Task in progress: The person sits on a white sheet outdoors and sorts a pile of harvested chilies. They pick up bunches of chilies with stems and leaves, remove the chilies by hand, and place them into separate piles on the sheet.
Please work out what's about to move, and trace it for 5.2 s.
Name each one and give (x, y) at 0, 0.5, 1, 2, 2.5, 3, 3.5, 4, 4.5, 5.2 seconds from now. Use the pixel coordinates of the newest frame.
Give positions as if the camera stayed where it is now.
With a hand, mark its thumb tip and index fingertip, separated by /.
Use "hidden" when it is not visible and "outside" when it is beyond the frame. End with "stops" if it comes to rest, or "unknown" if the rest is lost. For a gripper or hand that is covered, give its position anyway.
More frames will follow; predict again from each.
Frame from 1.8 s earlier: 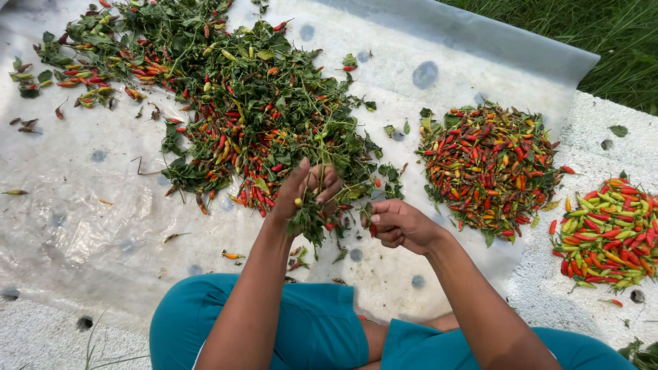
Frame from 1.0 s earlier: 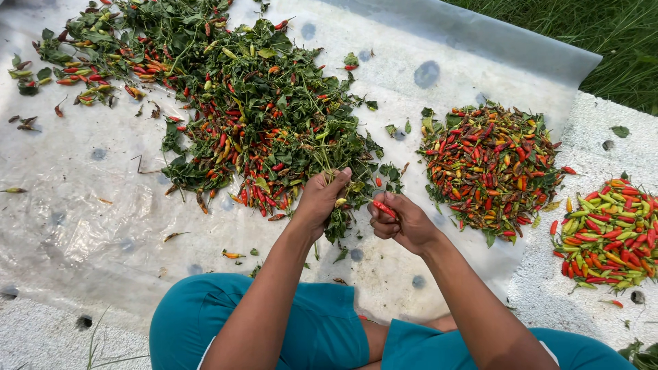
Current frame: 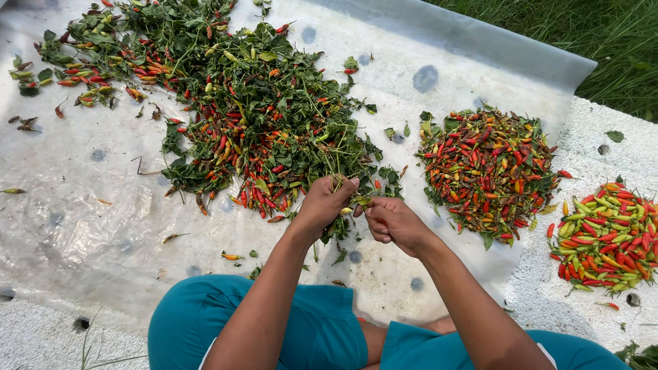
bunch of leafy chili stems: (340, 206) (339, 202) (347, 207) (346, 206) (347, 199) (353, 201) (353, 207) (323, 190) (334, 200) (342, 193)
few red chilies: (384, 221) (382, 222) (430, 186) hidden hidden hidden hidden hidden hidden hidden
few small yellow-green chilies: hidden hidden hidden hidden hidden hidden hidden hidden (371, 197) (372, 211)
left hand: (357, 178)/(352, 193) (342, 172)/(350, 188) (341, 176)/(348, 197) (334, 176)/(340, 193) (332, 170)/(344, 190) (345, 174)/(357, 195) (353, 182)/(356, 186) (332, 178)/(320, 155) (345, 177)/(353, 175) (333, 165)/(350, 178)
right hand: (365, 213)/(367, 216) (367, 203)/(360, 198) (433, 166)/(423, 163) (501, 149)/(519, 123) (361, 204)/(358, 196) (370, 201)/(368, 204) (371, 205)/(371, 214) (365, 206)/(359, 211) (368, 190)/(371, 205) (363, 206)/(372, 206)

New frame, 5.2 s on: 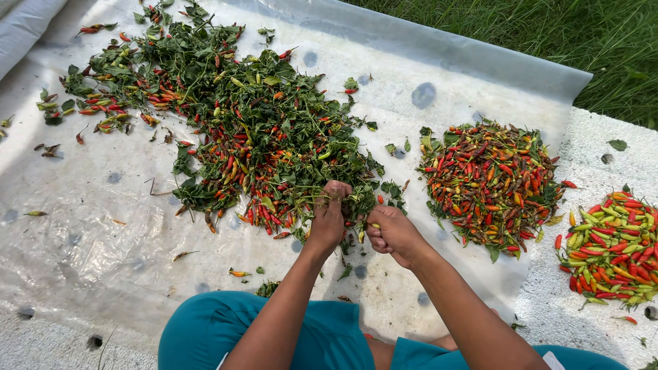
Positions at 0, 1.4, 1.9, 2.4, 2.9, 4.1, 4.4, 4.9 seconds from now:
bunch of leafy chili stems: (344, 209) (353, 220) (353, 218) (354, 214) (351, 214) (334, 205) stops
few small yellow-green chilies: (374, 226) hidden hidden hidden (371, 219) (416, 185) (485, 170) hidden
left hand: (335, 182)/(353, 194) (366, 195)/(368, 220) (367, 198)/(365, 222) (371, 196)/(368, 208) (360, 199)/(357, 222) (322, 183)/(327, 194) stops
right hand: (365, 221)/(374, 221) (377, 188)/(369, 196) (369, 200)/(372, 200) (374, 200)/(375, 215) (366, 213)/(367, 214) (429, 174)/(415, 175) (507, 159)/(489, 154) (497, 163)/(516, 147)

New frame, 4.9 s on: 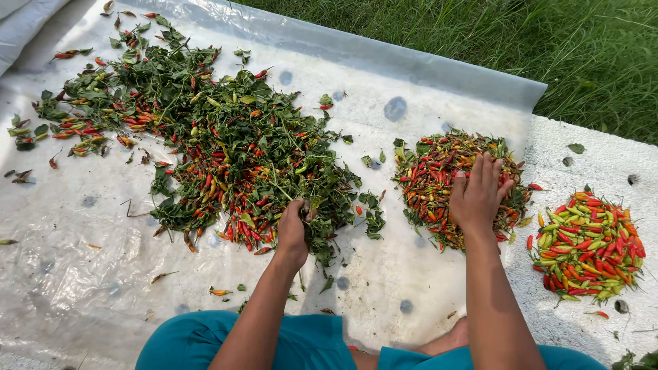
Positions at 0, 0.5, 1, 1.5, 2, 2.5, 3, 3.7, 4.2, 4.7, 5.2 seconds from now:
bunch of leafy chili stems: (314, 219) (321, 220) (270, 211) (112, 208) (123, 204) (133, 196) (131, 198) (183, 192) (156, 197) (163, 195) (166, 192)
handful of bright red chilies: hidden hidden hidden hidden (261, 231) (282, 214) (276, 216) (267, 218) (251, 225) (251, 221) (264, 223)
left hand: (297, 200)/(302, 211) (312, 202)/(321, 205) (243, 193)/(261, 201) (85, 208)/(114, 211) (118, 196)/(141, 201) (130, 187)/(152, 195) (123, 187)/(145, 196) (187, 186)/(191, 189) (149, 191)/(155, 185) (158, 192)/(162, 186) (162, 190)/(167, 185)
right hand: (464, 172)/(481, 155) (325, 227)/(325, 205) (288, 238)/(287, 210) (248, 239)/(249, 224) (264, 237)/(262, 230) (287, 218)/(281, 211) (244, 234)/(248, 227) (267, 216)/(263, 220) (239, 233)/(239, 228) (238, 227)/(249, 233) (250, 218)/(248, 220)

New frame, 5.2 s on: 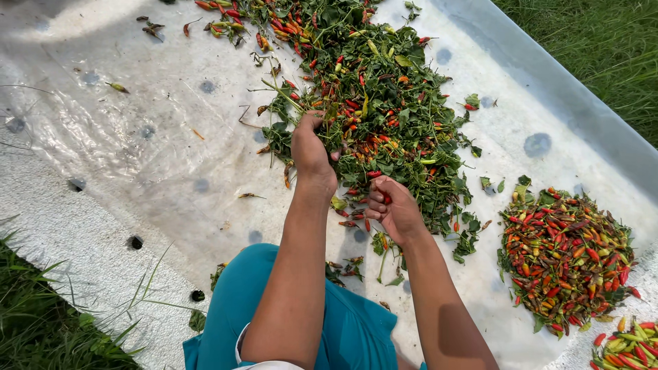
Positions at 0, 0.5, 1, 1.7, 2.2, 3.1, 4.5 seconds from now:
bunch of leafy chili stems: (323, 123) (322, 124) (321, 127) (309, 128) (319, 128) (317, 131) (409, 217)
handful of bright red chilies: (386, 197) (380, 196) (374, 195) (380, 186) (384, 180) hidden (437, 243)
left hand: (322, 119)/(326, 117) (320, 120)/(324, 116) (315, 117)/(317, 113) (306, 120)/(308, 119) (319, 121)/(320, 118) (312, 120)/(313, 116) (430, 210)/(432, 214)
right hand: (373, 186)/(370, 187) (333, 181)/(342, 196) (375, 182)/(364, 183) (347, 184)/(358, 165) (387, 177)/(378, 178) (358, 188)/(359, 176) (429, 228)/(424, 230)

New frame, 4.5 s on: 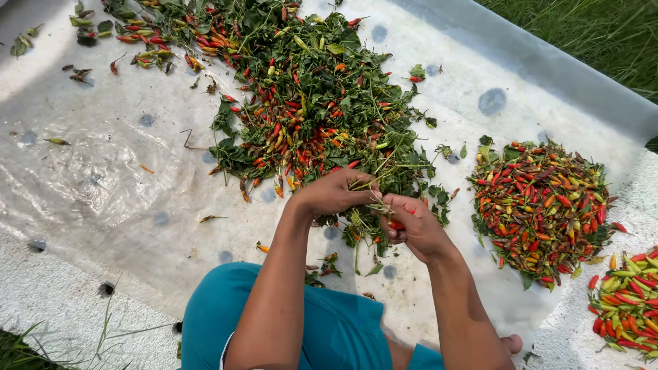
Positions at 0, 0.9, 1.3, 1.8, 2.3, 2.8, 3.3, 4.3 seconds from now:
bunch of leafy chili stems: (362, 203) (333, 188) (342, 189) (349, 191) (349, 190) (356, 192) (358, 194) (454, 216)
handful of bright red chilies: (395, 223) (388, 214) (392, 231) (394, 228) (394, 232) (376, 213) (376, 227) (489, 243)
left hand: (381, 192)/(384, 195) (349, 163)/(347, 171) (356, 164)/(355, 173) (366, 169)/(365, 175) (365, 167)/(364, 173) (371, 174)/(367, 185) (374, 172)/(368, 187) (466, 214)/(443, 237)
right hand: (385, 209)/(380, 213) (397, 191)/(370, 189) (377, 205)/(367, 213) (366, 205)/(364, 201) (370, 204)/(371, 193) (376, 204)/(366, 217) (372, 210)/(364, 219) (485, 227)/(483, 235)

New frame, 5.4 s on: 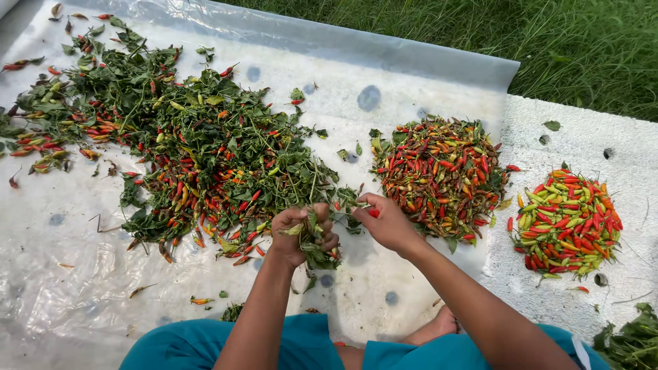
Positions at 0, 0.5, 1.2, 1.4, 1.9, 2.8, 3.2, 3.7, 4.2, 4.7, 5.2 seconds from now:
bunch of leafy chili stems: (311, 231) (267, 243) (302, 222) (306, 224) (307, 226) (321, 222) (420, 237) (477, 234) (390, 210) (369, 231) (355, 226)
handful of bright red chilies: (373, 213) (336, 261) (347, 250) (349, 248) (351, 251) (362, 237) (561, 203) hidden hidden hidden hidden
left hand: (303, 215)/(306, 219) (243, 228)/(251, 228) (294, 204)/(296, 213) (302, 209)/(302, 215) (302, 209)/(301, 216) (314, 194)/(312, 206) (428, 200)/(421, 216) (487, 197)/(485, 214) (383, 170)/(386, 191) (367, 198)/(371, 221) (352, 191)/(351, 214)
right hand: (357, 211)/(352, 214) (310, 264)/(316, 275) (329, 238)/(331, 241) (332, 232)/(337, 241) (333, 235)/(333, 249) (355, 241)/(352, 251) (558, 193)/(542, 191) (577, 192)/(593, 190) (411, 222)/(405, 236) (378, 248)/(380, 266) (401, 218)/(390, 210)

